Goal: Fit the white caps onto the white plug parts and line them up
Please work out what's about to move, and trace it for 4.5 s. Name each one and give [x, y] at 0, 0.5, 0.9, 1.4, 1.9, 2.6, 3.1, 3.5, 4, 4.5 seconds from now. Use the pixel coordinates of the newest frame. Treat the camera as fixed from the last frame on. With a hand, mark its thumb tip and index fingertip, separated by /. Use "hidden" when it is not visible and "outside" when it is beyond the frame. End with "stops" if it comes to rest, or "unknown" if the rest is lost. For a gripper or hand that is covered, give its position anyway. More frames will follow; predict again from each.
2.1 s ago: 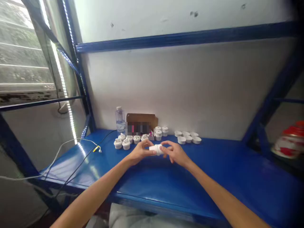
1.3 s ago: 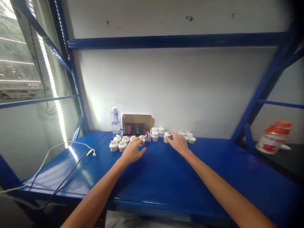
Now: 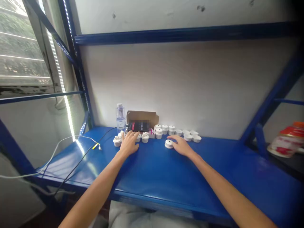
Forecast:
white plug part: [145, 137] [150, 140] [154, 146] [150, 146] [151, 146] [151, 146] [150, 144] [151, 142] [150, 145] [149, 144]
white round cap: [169, 144] [163, 137] [156, 141] [155, 146] [157, 146] [158, 146] [157, 145] stops
left hand: [137, 144]/[141, 133] [150, 143]/[151, 138] [158, 152]/[156, 143] [151, 140]/[152, 144] [153, 141]/[154, 146] [154, 144]/[154, 144] [152, 142]/[154, 143] [153, 145]/[157, 140] [152, 138]/[155, 147] [152, 138]/[155, 147]
right hand: [173, 143]/[167, 139] [162, 141]/[162, 134] [158, 146]/[155, 138] [157, 148]/[154, 142] [156, 151]/[155, 143] [157, 145]/[157, 143] [156, 149]/[154, 143] [158, 146]/[156, 140] [157, 151]/[155, 145] [157, 148]/[156, 143]

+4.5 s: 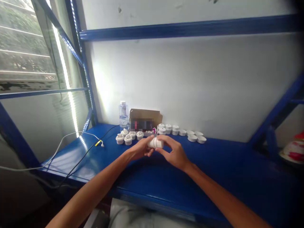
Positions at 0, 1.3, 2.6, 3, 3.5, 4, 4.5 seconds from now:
white plug part: [152, 143] [157, 144] [156, 143] [159, 148] [157, 142] stops
white round cap: [160, 143] [165, 144] [164, 144] [165, 151] [165, 143] stops
left hand: [155, 137]/[157, 146] [160, 146]/[158, 142] [160, 144]/[157, 142] [160, 141]/[159, 146] stops
right hand: [160, 147]/[159, 142] [163, 144]/[162, 140] [163, 149]/[161, 141] [169, 146]/[165, 144] [165, 148]/[163, 139] stops

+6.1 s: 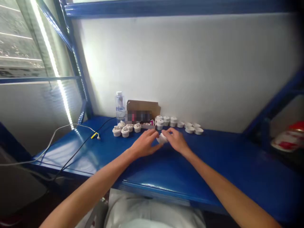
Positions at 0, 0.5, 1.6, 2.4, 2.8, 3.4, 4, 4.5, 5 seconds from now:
white plug part: [161, 140] [168, 126] stops
white round cap: [163, 136] [168, 122] stops
white plug part: [125, 132] hidden [145, 137] [147, 134] [147, 134] [144, 133] [146, 131] [148, 132] [152, 134]
white round cap: [181, 124] [181, 124] [169, 136] [154, 134] [154, 134] [154, 132] [153, 132] [156, 132] [159, 135]
left hand: [160, 143]/[158, 140] [135, 131]/[133, 127] [147, 143]/[147, 135] [150, 129]/[149, 135] [149, 126]/[150, 134] [148, 126]/[145, 133] [150, 126]/[148, 130] [153, 135]/[151, 129] [156, 140]/[154, 132]
right hand: [164, 132]/[168, 136] [171, 128]/[170, 127] [164, 137]/[163, 135] [153, 140]/[154, 133] [154, 141]/[151, 131] [158, 137]/[154, 137] [154, 137]/[155, 128] [157, 133]/[156, 127] [159, 127]/[156, 136]

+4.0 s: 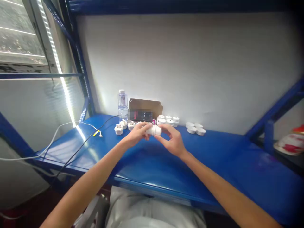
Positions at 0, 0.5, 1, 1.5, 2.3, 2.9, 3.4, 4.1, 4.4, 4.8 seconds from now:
white plug part: [151, 130] [153, 131] [157, 132] [157, 131] [178, 129] [179, 126] stops
white round cap: [158, 130] [160, 131] [163, 134] [163, 132] [178, 124] stops
white plug part: [139, 124] [139, 124] [139, 124] [139, 124] [139, 124] [141, 127] [150, 135] [153, 133] [153, 133] [155, 130]
white round cap: [192, 130] [192, 130] [192, 130] [192, 130] [184, 131] [179, 132] [173, 138] [160, 134] [159, 134] [160, 131]
left hand: [153, 125]/[151, 130] [156, 135]/[154, 128] [158, 140]/[157, 132] [159, 140]/[154, 118] [137, 125]/[136, 121] [141, 129]/[144, 121] [153, 142]/[153, 131] [155, 133]/[154, 133] [156, 135]/[154, 132] [155, 128]/[155, 129]
right hand: [157, 136]/[158, 127] [159, 133]/[159, 127] [162, 126]/[159, 135] [163, 126]/[159, 132] [178, 127]/[179, 127] [180, 129]/[178, 127] [170, 139]/[171, 136] [160, 140]/[160, 131] [158, 131]/[157, 132] [161, 128]/[159, 129]

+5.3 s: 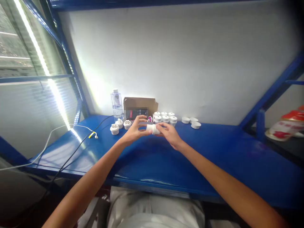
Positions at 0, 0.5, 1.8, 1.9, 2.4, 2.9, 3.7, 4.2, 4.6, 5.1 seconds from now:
white plug part: [150, 129] [170, 134] [180, 120] stops
white round cap: [157, 129] [172, 128] [180, 115] stops
white plug part: [127, 124] hidden [145, 133] [145, 133] [147, 134] [153, 137] [149, 130] [148, 129] [149, 131] [148, 129]
white round cap: [186, 120] [186, 120] [173, 126] [170, 130] [172, 130] [157, 131] stops
left hand: [152, 131]/[148, 120] [142, 126]/[141, 123] [145, 135]/[146, 127] [147, 138]/[148, 128] [149, 139]/[147, 131] [159, 142]/[156, 134] [154, 132]/[153, 130] [154, 136]/[153, 129] [149, 124]/[149, 134] [152, 131]/[152, 130]
right hand: [156, 126]/[155, 127] [169, 127]/[170, 127] [173, 123]/[171, 123] [169, 125]/[167, 127] [168, 122]/[168, 125] [159, 124]/[156, 127] [156, 131]/[155, 127] [153, 134]/[154, 124] [153, 138]/[154, 129] [154, 132]/[154, 127]

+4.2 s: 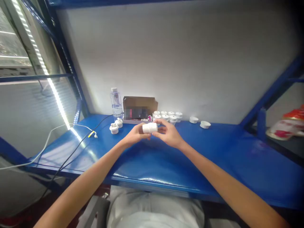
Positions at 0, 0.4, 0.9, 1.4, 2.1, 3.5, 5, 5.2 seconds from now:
left hand: [153, 136]/[152, 129] [148, 124]/[148, 133] [151, 131]/[151, 129] [150, 128]/[151, 126] [152, 132]/[151, 126] [150, 125]/[150, 133] [148, 124]/[148, 125] [152, 132]/[149, 124]
right hand: [152, 133]/[153, 123] [152, 137]/[153, 128] [153, 132]/[153, 127] [152, 133]/[153, 122] [154, 132]/[153, 124] [155, 137]/[153, 128] [156, 126]/[154, 125] [155, 126]/[155, 123]

